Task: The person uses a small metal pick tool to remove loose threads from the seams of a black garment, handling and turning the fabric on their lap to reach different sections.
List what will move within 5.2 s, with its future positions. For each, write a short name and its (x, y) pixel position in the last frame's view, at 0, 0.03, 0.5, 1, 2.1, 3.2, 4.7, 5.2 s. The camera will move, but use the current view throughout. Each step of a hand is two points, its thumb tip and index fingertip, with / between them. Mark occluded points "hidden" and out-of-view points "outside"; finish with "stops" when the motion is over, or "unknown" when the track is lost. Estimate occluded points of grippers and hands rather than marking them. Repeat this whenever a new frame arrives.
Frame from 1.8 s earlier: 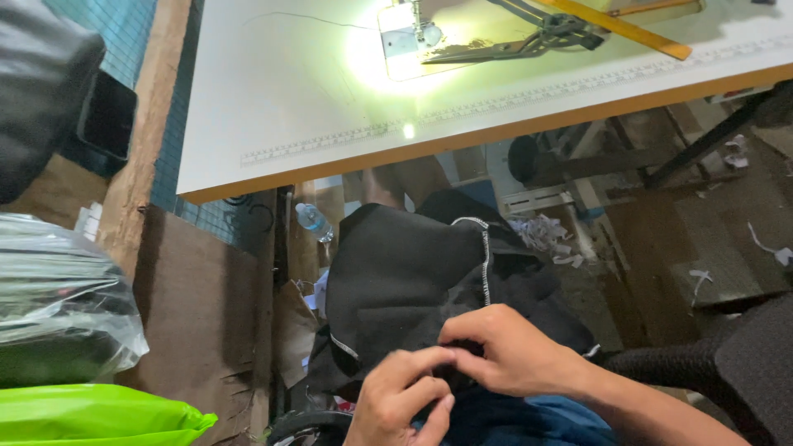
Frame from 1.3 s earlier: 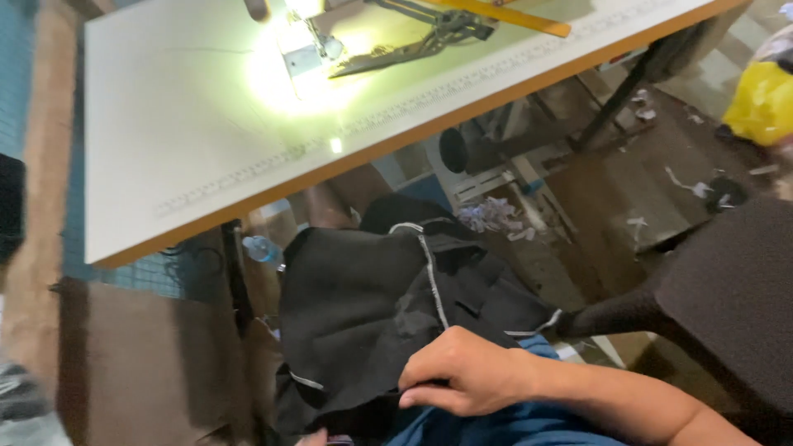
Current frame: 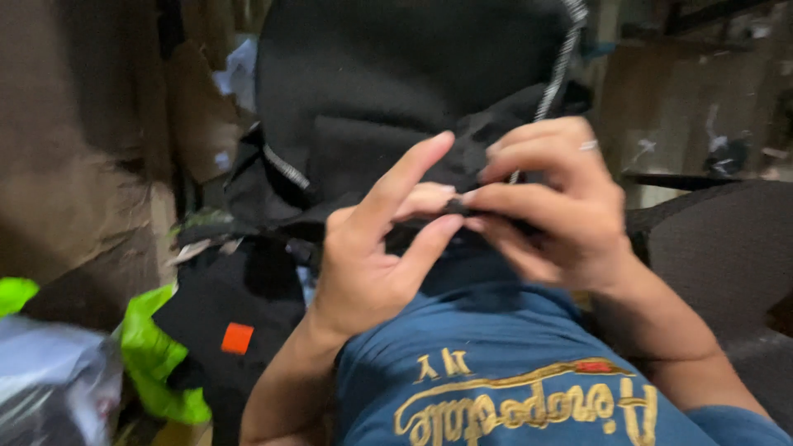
black garment with white stitching: (415, 118) (417, 102) (370, 118) (345, 89) (368, 86) (366, 93) (409, 95) (410, 107)
left hand: (458, 222)/(430, 139) (459, 224)/(432, 140) (403, 214)/(395, 187) (390, 194)/(378, 142) (417, 200)/(394, 154) (418, 201)/(407, 156) (234, 204)/(225, 182) (264, 230)/(253, 222)

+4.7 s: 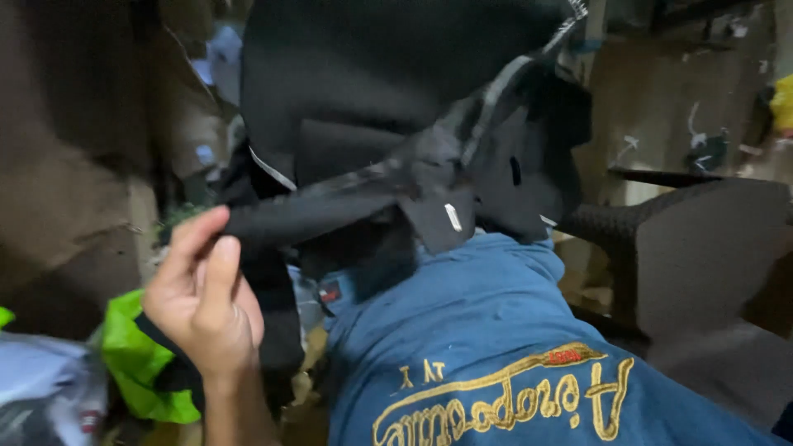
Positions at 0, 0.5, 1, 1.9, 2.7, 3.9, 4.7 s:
black garment with white stitching: (415, 124) (416, 135) (403, 127) (412, 129) (419, 126) (398, 100) (393, 112)
left hand: (232, 239)/(221, 216) (263, 266)/(251, 257) (262, 271)/(248, 264) (357, 243)/(332, 184) (481, 252)/(469, 243) (264, 97)/(269, 100) (330, 166)/(366, 162)

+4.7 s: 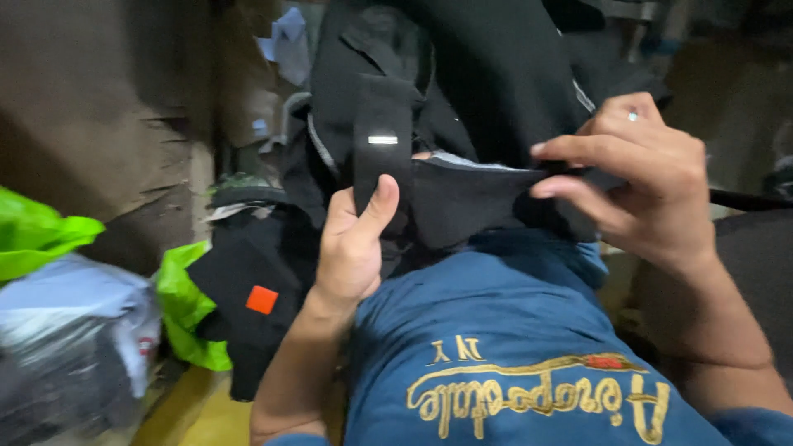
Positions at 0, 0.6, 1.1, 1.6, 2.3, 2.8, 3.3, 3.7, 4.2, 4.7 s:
black garment with white stitching: (458, 130) (458, 116) (484, 107) (461, 100) (472, 99) (477, 111) (495, 125) (499, 124) (458, 159) (470, 157)
left hand: (391, 179)/(424, 176) (378, 185)/(429, 151) (344, 180)/(369, 151) (320, 202)/(345, 158) (511, 198)/(490, 140) (501, 197)/(471, 198) (490, 200)/(457, 196) (494, 201)/(452, 192) (443, 145)/(423, 143) (463, 128)/(467, 121)
right hand: (527, 190)/(538, 148) (578, 202)/(554, 192) outside (531, 144)/(541, 128) (515, 138)/(516, 155) (496, 140)/(507, 154) unknown

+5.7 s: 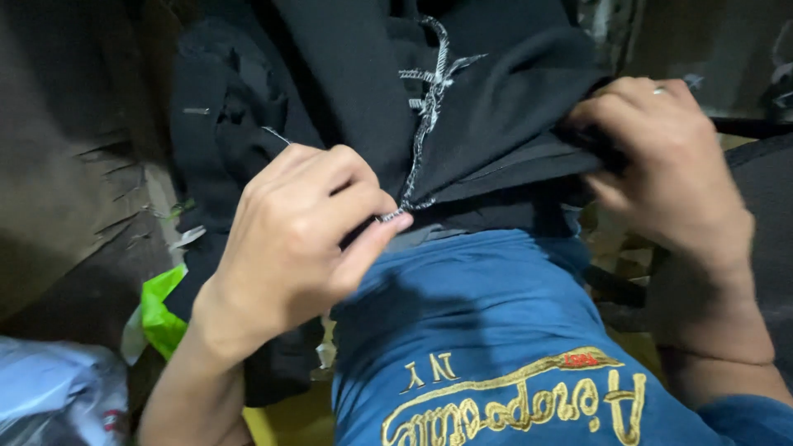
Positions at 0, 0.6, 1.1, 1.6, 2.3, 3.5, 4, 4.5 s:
black garment with white stitching: (396, 118) (405, 116) (422, 113) (412, 98) (406, 111) (363, 94) (361, 88) (364, 95)
metal thread snips: hidden hidden hidden hidden hidden hidden (647, 28) (569, 187)
left hand: (409, 212)/(382, 219) (422, 198)/(403, 199) (463, 215)/(459, 218) (449, 207)/(441, 211) (426, 212)/(410, 207) (422, 173)/(411, 187) (429, 161)/(421, 166) (445, 187)/(419, 204)
right hand: (602, 180)/(575, 124) (493, 218)/(506, 157) (490, 211)/(480, 221) (507, 215)/(493, 198) (482, 211)/(453, 202) unknown

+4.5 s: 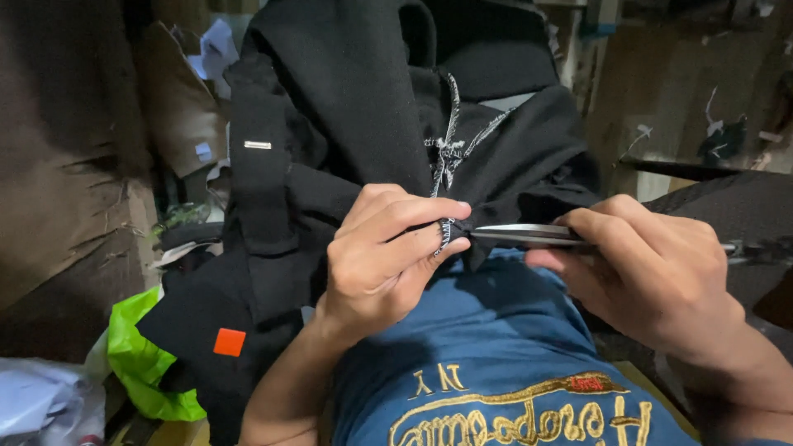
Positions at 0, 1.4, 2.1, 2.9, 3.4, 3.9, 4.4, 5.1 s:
metal thread snips: (564, 237) (566, 247) (586, 229) (562, 226) (562, 178) (554, 253) stops
left hand: (466, 236)/(441, 250) (476, 238)/(462, 247) (476, 243)/(458, 250) (476, 240)/(460, 242) (477, 256)/(444, 266) (477, 251)/(446, 264) (474, 252)/(453, 265) (477, 254)/(452, 267)
right hand: (531, 262)/(570, 224) (545, 260)/(565, 227) (529, 269)/(544, 198) (500, 232)/(502, 226) (553, 199)/(550, 204) (516, 277)/(552, 237) stops

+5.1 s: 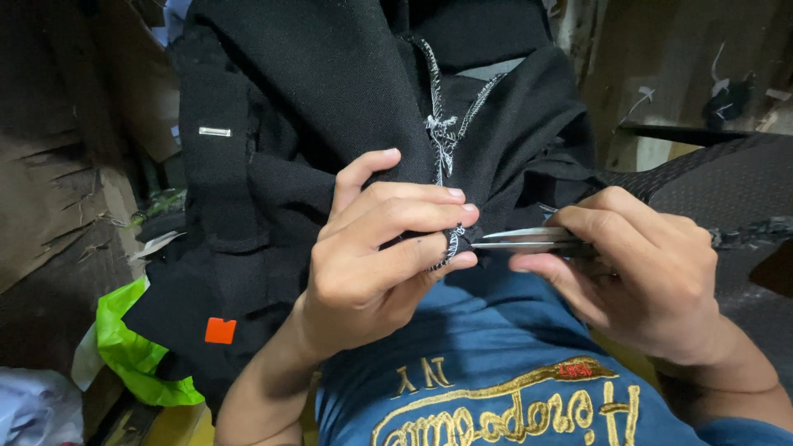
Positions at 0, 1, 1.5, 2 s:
black garment with white stitching: (378, 130) (385, 127) (405, 128) (400, 133)
metal thread snips: (561, 240) (573, 197) (599, 216) (541, 189)
left hand: (470, 252)/(444, 266) (458, 248)/(440, 259) (458, 234)/(448, 235) (481, 250)/(461, 264)
right hand: (514, 264)/(558, 223) (492, 250)/(481, 173) (510, 218)/(516, 216) (484, 206)/(486, 193)

